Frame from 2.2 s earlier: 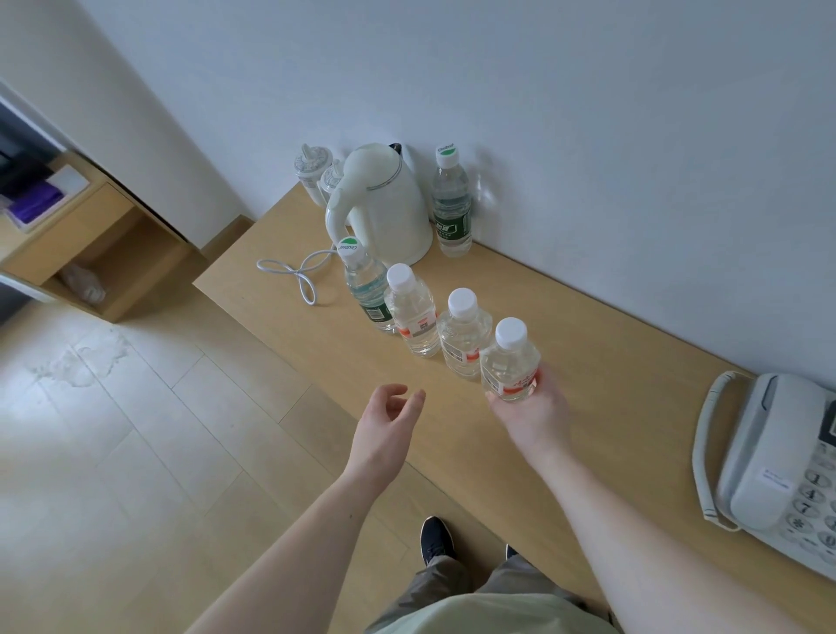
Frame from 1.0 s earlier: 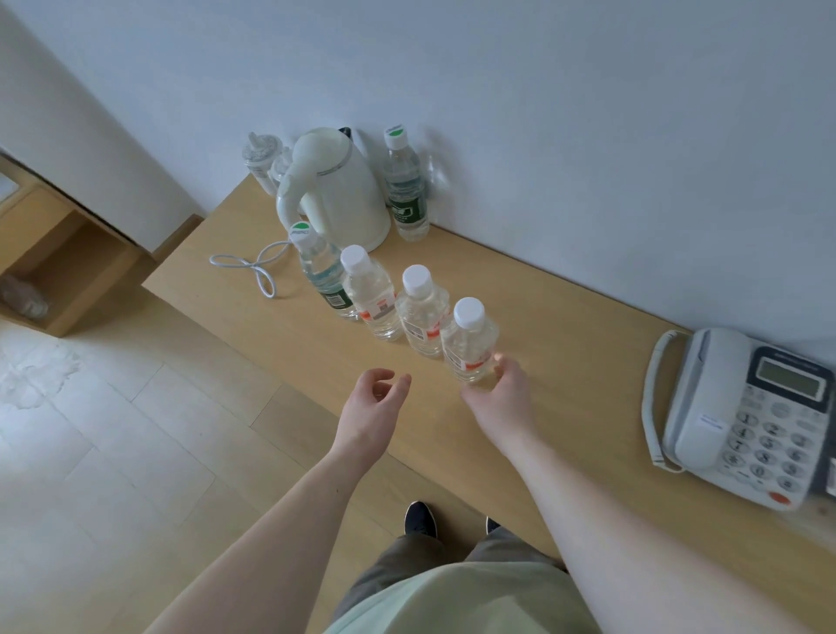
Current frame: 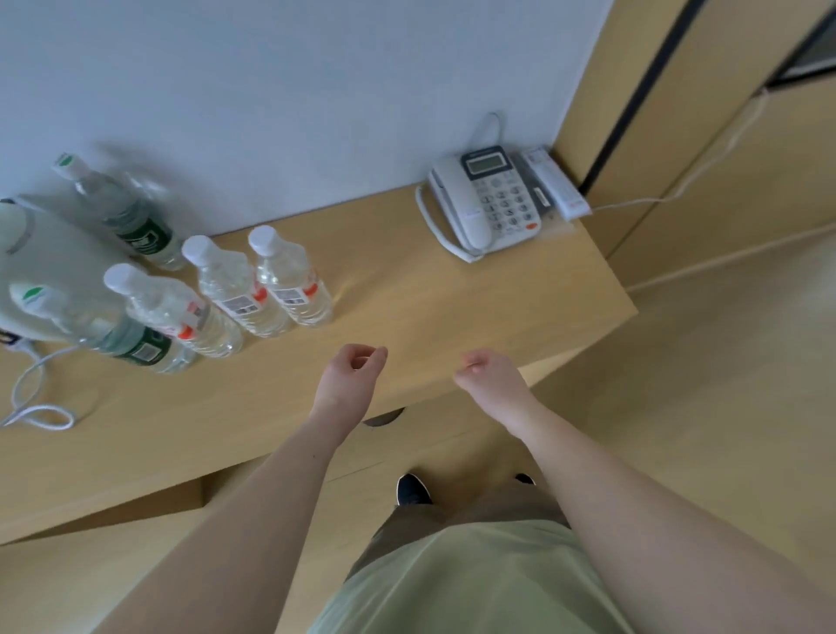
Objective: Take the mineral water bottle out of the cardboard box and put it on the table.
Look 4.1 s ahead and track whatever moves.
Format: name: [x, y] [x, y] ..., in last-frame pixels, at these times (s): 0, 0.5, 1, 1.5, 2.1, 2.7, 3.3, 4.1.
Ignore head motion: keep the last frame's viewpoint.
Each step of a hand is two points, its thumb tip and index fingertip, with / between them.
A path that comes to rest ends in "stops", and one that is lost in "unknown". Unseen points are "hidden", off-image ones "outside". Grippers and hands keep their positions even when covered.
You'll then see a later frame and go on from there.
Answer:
left hand: [379, 346]/[377, 353] [509, 388]/[505, 395] [706, 476]/[683, 471] outside outside outside outside outside
right hand: [461, 374]/[458, 361] [616, 453]/[608, 430] [816, 578]/[805, 559] outside outside outside outside outside

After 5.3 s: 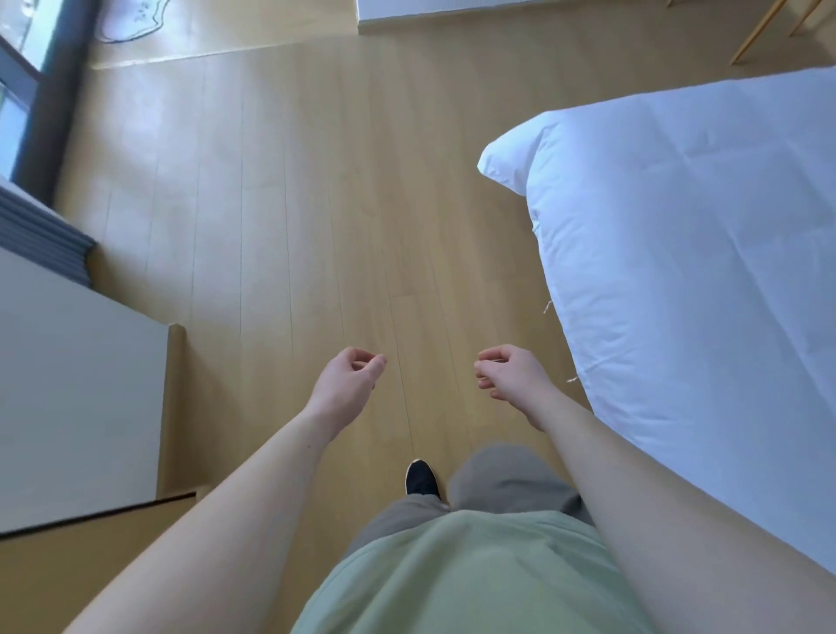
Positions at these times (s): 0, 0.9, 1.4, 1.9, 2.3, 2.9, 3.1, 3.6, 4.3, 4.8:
left hand: [380, 353]/[377, 361] [413, 111]/[409, 127] [406, 42]/[401, 57] outside outside outside outside outside outside outside
right hand: [478, 365]/[476, 360] [475, 129]/[475, 132] [477, 58]/[477, 64] outside/[480, 3] outside outside outside outside outside outside

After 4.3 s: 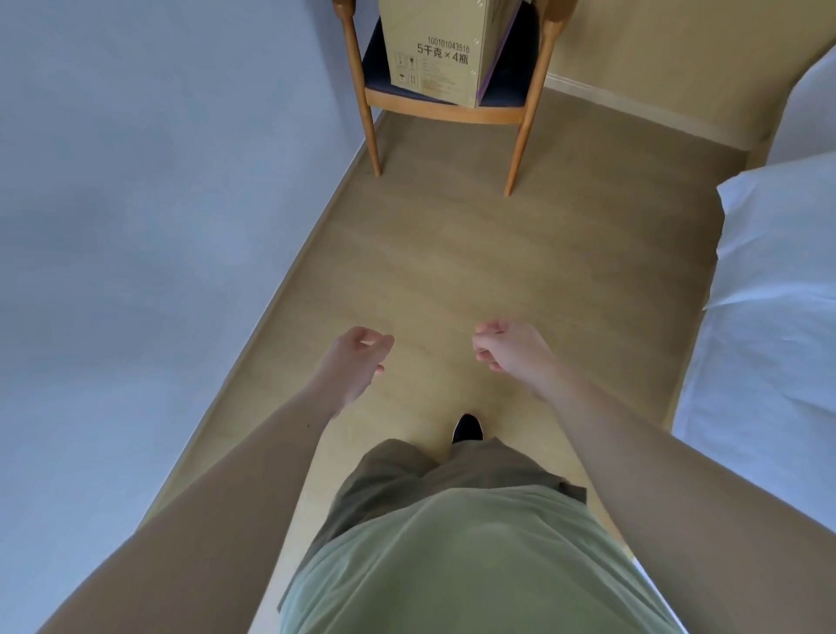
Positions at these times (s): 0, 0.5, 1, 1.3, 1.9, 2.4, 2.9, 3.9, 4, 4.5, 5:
clear water bottle with red-and-white label: hidden hidden outside outside outside outside outside [493, 24] [492, 26] [477, 19] outside
left hand: [390, 334]/[388, 341] [367, 173]/[366, 188] [356, 57]/[357, 80] outside/[363, 10] outside outside outside outside/[441, 12] outside/[439, 15] outside/[435, 13] outside
right hand: [478, 344]/[475, 336] [446, 200]/[446, 199] [413, 85]/[412, 87] [409, 22]/[410, 26] outside outside outside [478, 29]/[505, 33] [477, 33]/[503, 34] [462, 20]/[487, 26] outside

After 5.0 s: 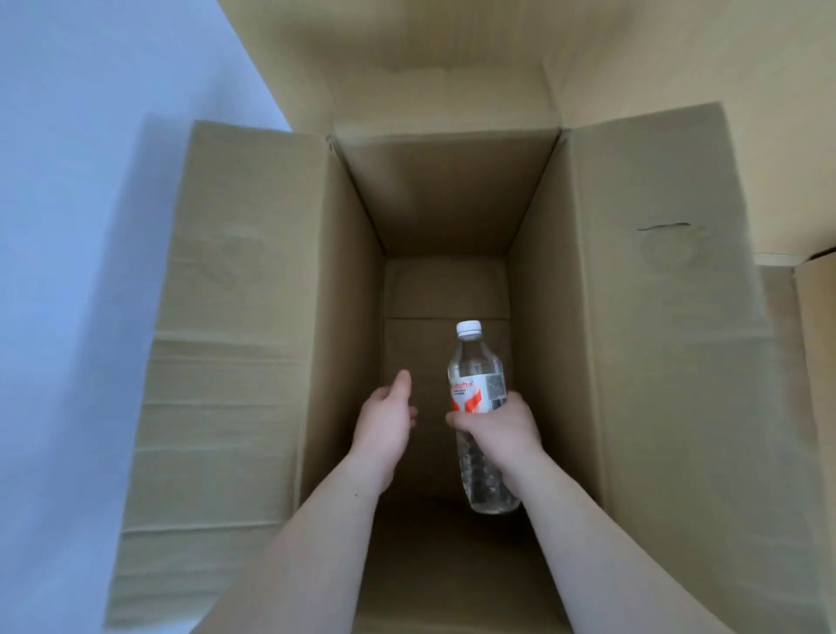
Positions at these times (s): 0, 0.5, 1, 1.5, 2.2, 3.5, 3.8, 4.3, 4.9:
clear water bottle with red-and-white label: [481, 412] [496, 481] outside outside outside outside outside hidden hidden
left hand: [406, 370]/[406, 386] [399, 430]/[411, 453] [442, 524]/[449, 543] outside outside outside outside unknown
right hand: [444, 419]/[479, 399] [443, 482]/[485, 454] outside/[537, 590] outside outside outside unknown

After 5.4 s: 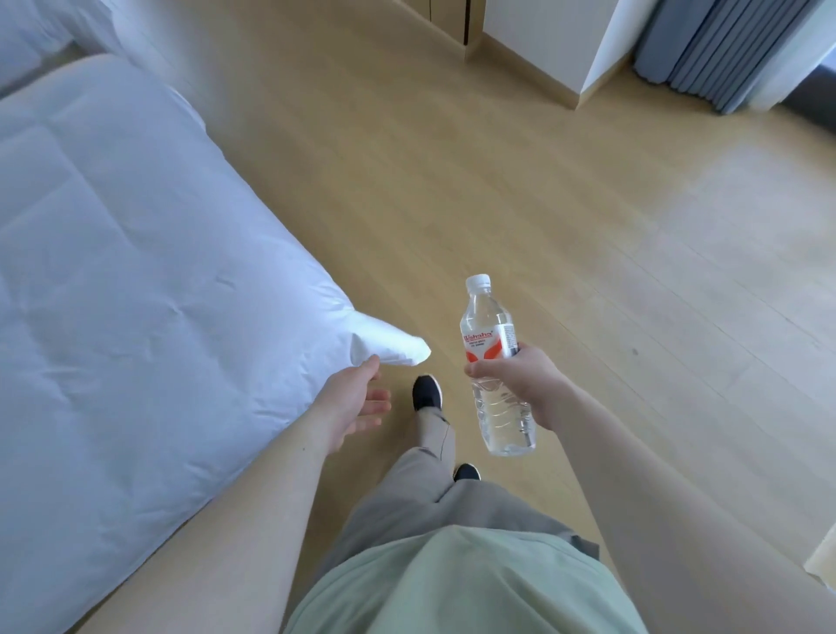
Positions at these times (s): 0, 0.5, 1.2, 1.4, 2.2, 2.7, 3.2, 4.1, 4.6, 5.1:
clear water bottle with red-and-white label: [496, 367] [502, 208] [507, 39] [492, 13] outside outside outside outside outside outside
left hand: [375, 358]/[383, 378] [392, 205]/[402, 229] [412, 67]/[422, 89] [404, 46]/[415, 67] outside outside outside outside outside outside
right hand: [464, 375]/[481, 358] [473, 211]/[489, 208] [485, 42]/[495, 44] [473, 16]/[482, 21] outside outside outside outside outside outside

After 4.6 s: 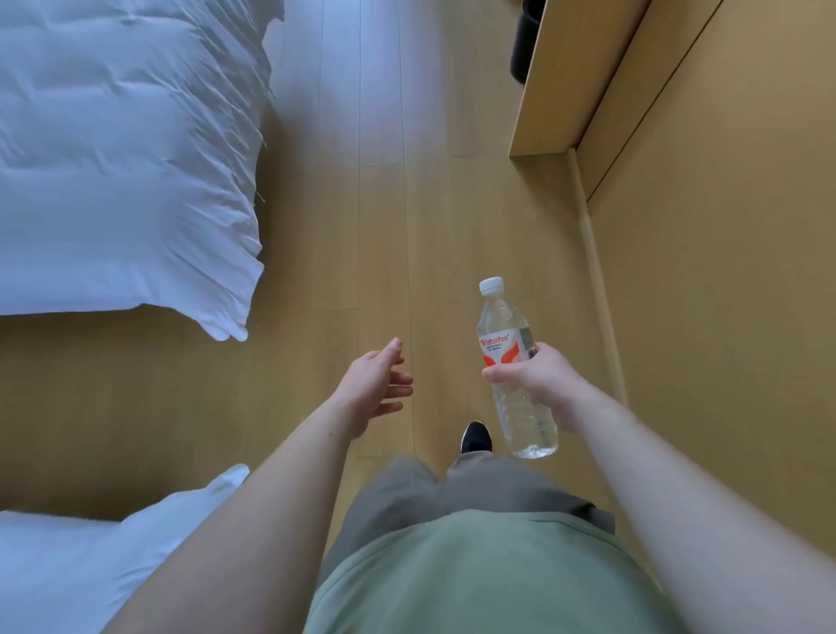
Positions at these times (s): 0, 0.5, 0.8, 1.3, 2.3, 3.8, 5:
clear water bottle with red-and-white label: [515, 370] [506, 222] [478, 125] [477, 25] outside outside outside
left hand: [395, 339]/[404, 363] [401, 196]/[408, 223] [385, 94]/[393, 124] [394, 13]/[400, 42] outside outside outside
right hand: [480, 372]/[501, 356] [473, 219]/[493, 218] [449, 120]/[468, 125] [452, 18]/[468, 28] outside outside outside

